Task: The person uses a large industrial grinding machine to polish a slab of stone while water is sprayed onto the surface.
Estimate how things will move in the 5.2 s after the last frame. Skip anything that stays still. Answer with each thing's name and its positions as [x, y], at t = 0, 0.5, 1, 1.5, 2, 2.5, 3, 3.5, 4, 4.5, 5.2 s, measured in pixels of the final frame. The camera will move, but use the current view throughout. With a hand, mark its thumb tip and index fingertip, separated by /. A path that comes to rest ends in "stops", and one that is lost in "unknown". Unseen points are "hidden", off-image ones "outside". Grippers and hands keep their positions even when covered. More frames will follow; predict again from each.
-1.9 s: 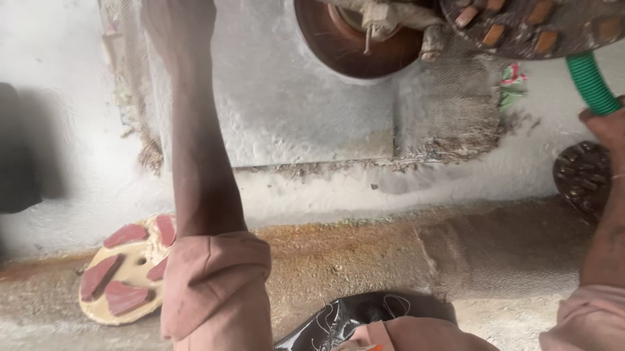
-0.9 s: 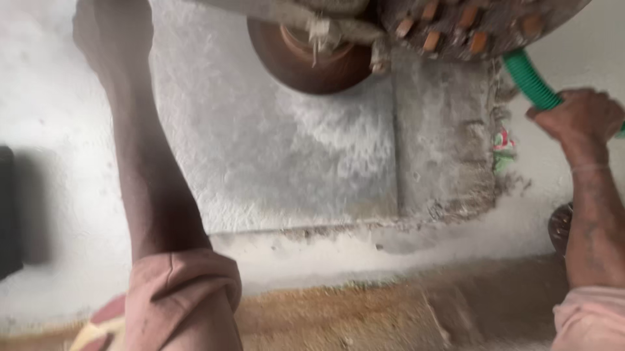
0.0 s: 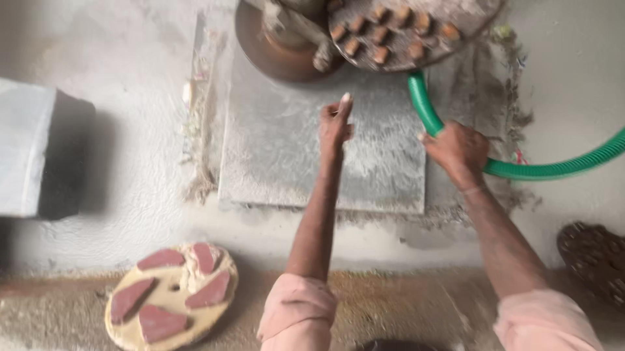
stone grinding machine: [298, 18] [309, 43] [346, 38] [340, 41] [350, 41] [360, 34] [373, 22] [376, 14] stops
green ribbed hose: [493, 168] [539, 210] [555, 240] [560, 240] [559, 230] [536, 177] [572, 140] [584, 98] hidden hidden hidden
left hand: [345, 95]/[339, 103] [409, 99]/[401, 98] [415, 131]/[408, 132] [358, 125]/[354, 133] [205, 37]/outside [206, 29]/[199, 13] [221, 30]/[212, 15] [232, 28]/[220, 9] [232, 23]/[217, 1] [229, 24]/outside [223, 20]/outside
right hand: [423, 140]/[443, 144] [414, 175]/[426, 167] [421, 204]/[428, 186] [439, 201]/[450, 192] [478, 200]/[500, 202] [517, 183]/[537, 188] [559, 154]/[581, 150] [579, 110]/[597, 111] unknown

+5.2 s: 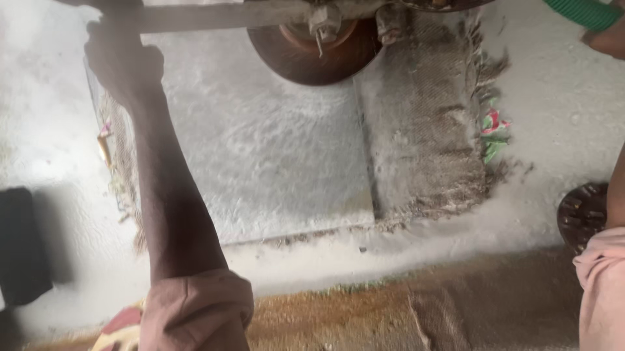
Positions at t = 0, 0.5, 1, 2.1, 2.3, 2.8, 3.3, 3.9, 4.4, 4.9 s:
stone grinding machine: [317, 15] [312, 15] [313, 12] [318, 13] [324, 11] [320, 11] [321, 6] [317, 2] [302, 6] [293, 8]
green ribbed hose: hidden hidden [571, 18] [584, 8] [591, 4] [580, 20] [592, 3] [578, 10] [561, 17] [542, 73]
left hand: [137, 52]/[123, 28] [131, 58]/[120, 23] [132, 52]/[115, 30] [134, 50]/[117, 28] [144, 44]/[125, 32] [146, 55]/[128, 22] [136, 45]/[120, 24] [128, 44]/[115, 20] [116, 30]/[105, 1] [120, 26]/outside

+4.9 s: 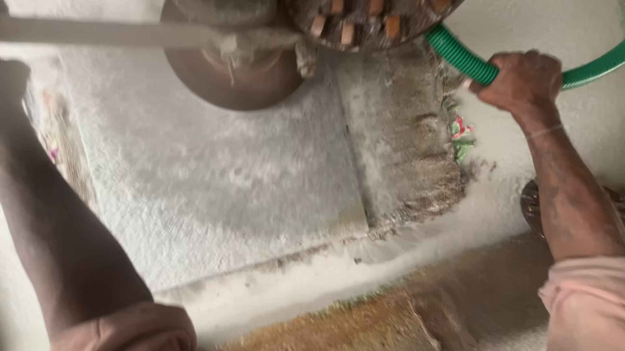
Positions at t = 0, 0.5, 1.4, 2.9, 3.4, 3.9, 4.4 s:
stone grinding machine: [232, 24] [243, 27] [262, 33] [265, 30] [264, 31] [266, 28] [270, 29]
green ribbed hose: [477, 68] [470, 78] [493, 58] [507, 20] [504, 38] [504, 30] [507, 32]
right hand: [466, 86]/[494, 83] [459, 95]/[492, 96] [492, 81]/[517, 78] [506, 48]/[524, 45] [506, 51]/[524, 51] [506, 51]/[524, 50] [509, 46]/[525, 48]

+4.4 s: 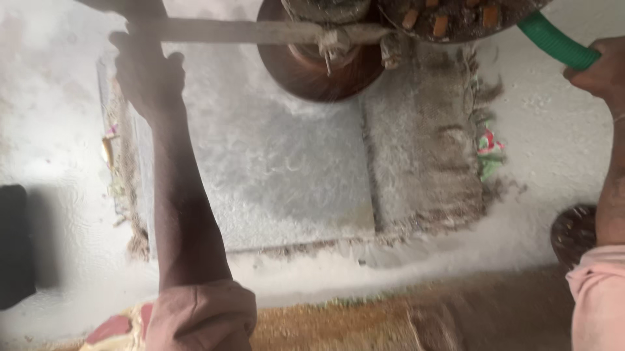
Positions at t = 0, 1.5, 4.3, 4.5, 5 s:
stone grinding machine: [328, 21] [337, 12] [343, 10] [343, 10] [341, 4]
green ribbed hose: [566, 49] [563, 41] [583, 35] [584, 42] [584, 26]
left hand: [171, 51]/[132, 34] [192, 48]/[159, 36] [199, 47]/[160, 34] [197, 46]/[159, 33] [202, 46]/[158, 30]
right hand: [566, 63]/[583, 68] [540, 44]/[560, 48] [571, 40]/[586, 41] [571, 43]/[586, 43] [580, 38]/[595, 39]

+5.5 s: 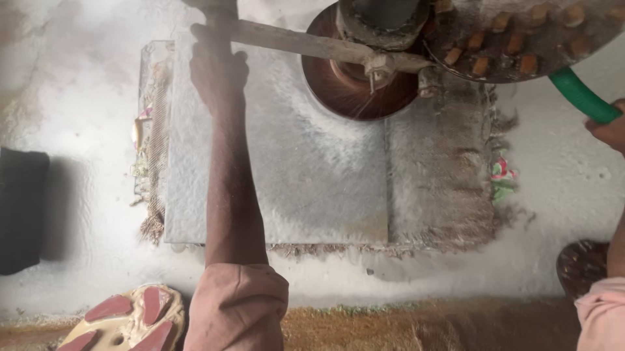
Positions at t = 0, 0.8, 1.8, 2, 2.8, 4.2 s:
stone grinding machine: [377, 34] [377, 32] [383, 53] [383, 56] [359, 81] [342, 102]
green ribbed hose: [588, 99] [593, 91] [566, 157] [565, 162] [537, 192] hidden
left hand: [238, 53]/[205, 35] [238, 52]/[206, 36] [244, 56]/[222, 44] [246, 58]/[222, 41] [216, 62]/[211, 55] [190, 77]/[177, 65]
right hand: [577, 117]/[595, 116] [585, 104]/[600, 108] [560, 171]/[575, 187] [560, 179]/[574, 196] [524, 197]/[543, 196] unknown

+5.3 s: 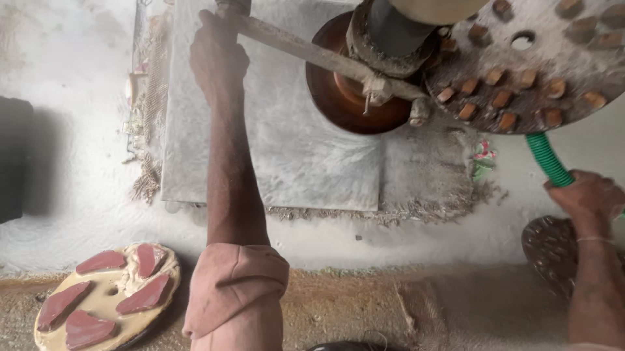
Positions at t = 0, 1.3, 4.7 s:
stone grinding machine: [389, 51] [354, 24] [384, 66]
green ribbed hose: [550, 164] [558, 60] hidden
left hand: [227, 42]/[216, 29] [182, 8]/[181, 1] [242, 54]/[228, 29]
right hand: [549, 184]/[566, 190] [561, 80]/[571, 85] [499, 128]/[508, 132]

